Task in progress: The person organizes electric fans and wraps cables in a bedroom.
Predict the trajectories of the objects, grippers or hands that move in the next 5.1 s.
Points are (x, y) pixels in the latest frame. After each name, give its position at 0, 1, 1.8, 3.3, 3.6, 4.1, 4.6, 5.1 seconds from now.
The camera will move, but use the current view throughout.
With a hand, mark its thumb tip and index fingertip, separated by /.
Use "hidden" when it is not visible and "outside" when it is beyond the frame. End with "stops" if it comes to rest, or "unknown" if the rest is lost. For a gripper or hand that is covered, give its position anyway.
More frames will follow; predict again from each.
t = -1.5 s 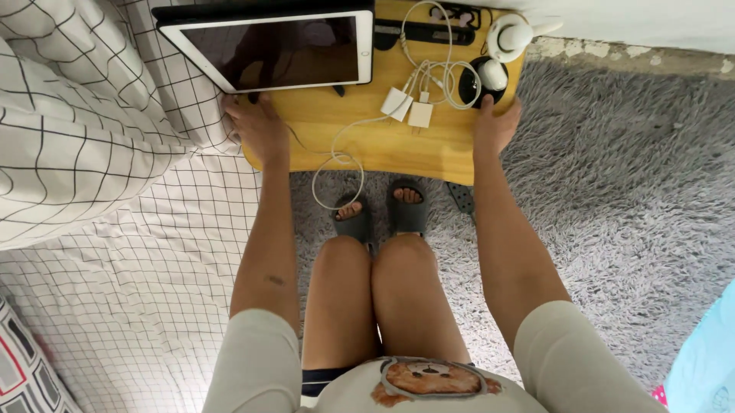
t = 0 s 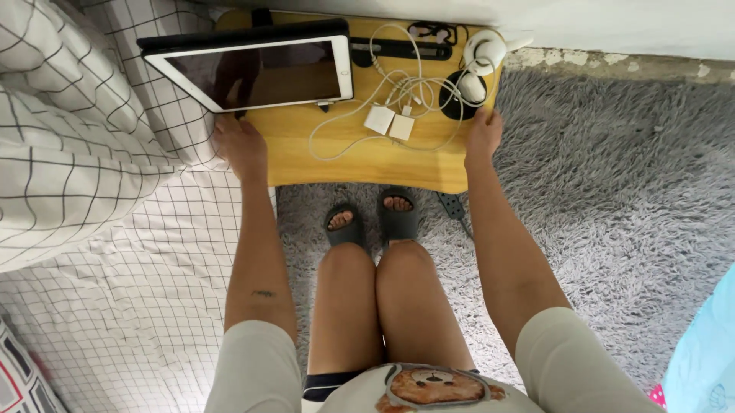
wooden lap table loaded with tablet and chargers: (362, 106) (416, 177) (515, 383) outside outside outside outside outside
left hand: (243, 121)/(225, 115) (272, 149)/(252, 117) outside/(588, 390) outside outside outside outside outside
right hand: (482, 109)/(493, 108) (585, 242)/(581, 235) outside outside outside outside outside outside

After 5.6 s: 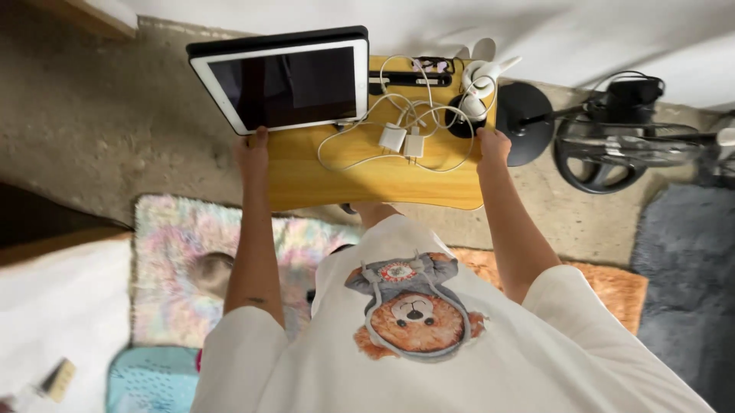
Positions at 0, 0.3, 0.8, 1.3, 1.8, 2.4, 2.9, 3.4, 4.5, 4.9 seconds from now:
wooden lap table loaded with tablet and chargers: (373, 135) (374, 113) (373, 75) (368, 65) (366, 64) (365, 65) (365, 65) (365, 65) hidden hidden
left hand: (263, 123)/(261, 147) (265, 95)/(246, 101) (289, 39)/(273, 52) (287, 44)/(280, 56) (288, 40)/(281, 51) outside outside outside outside outside
right hand: (478, 129)/(481, 127) (485, 88)/(490, 90) (467, 45)/(470, 46) (443, 34)/(447, 34) (442, 33)/(450, 34) outside outside outside outside outside

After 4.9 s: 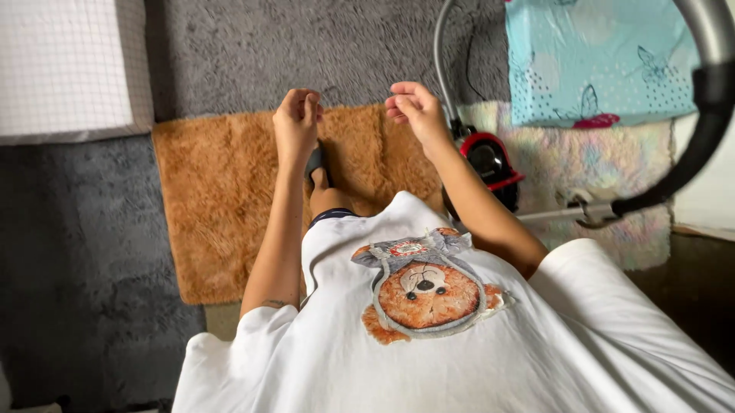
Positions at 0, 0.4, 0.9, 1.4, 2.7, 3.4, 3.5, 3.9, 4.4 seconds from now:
left hand: (312, 92)/(318, 97) outside outside outside outside outside outside outside outside
right hand: (398, 97)/(392, 90) outside outside outside outside outside outside outside outside

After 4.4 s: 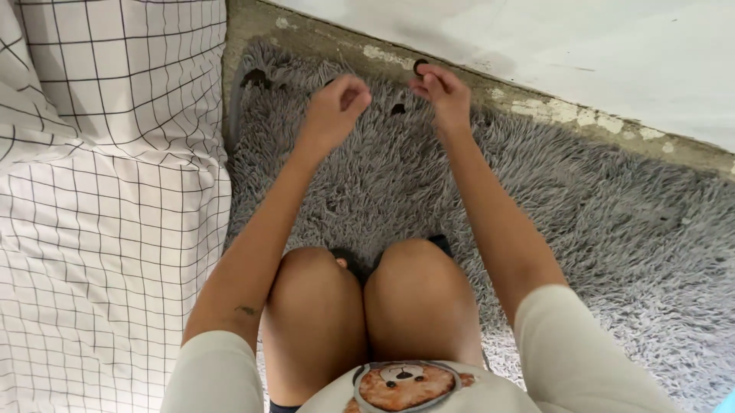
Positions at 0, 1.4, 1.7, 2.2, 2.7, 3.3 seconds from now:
small round black cap: (421, 68) (596, 182) hidden hidden hidden hidden
black power strip with cord: (440, 245) (483, 223) (616, 325) outside outside outside
left hand: (371, 96)/(365, 92) (542, 174)/(548, 162) outside/(698, 280) outside outside outside
right hand: (425, 74)/(421, 64) (467, 238)/(495, 222) (581, 324)/(629, 304) outside outside outside

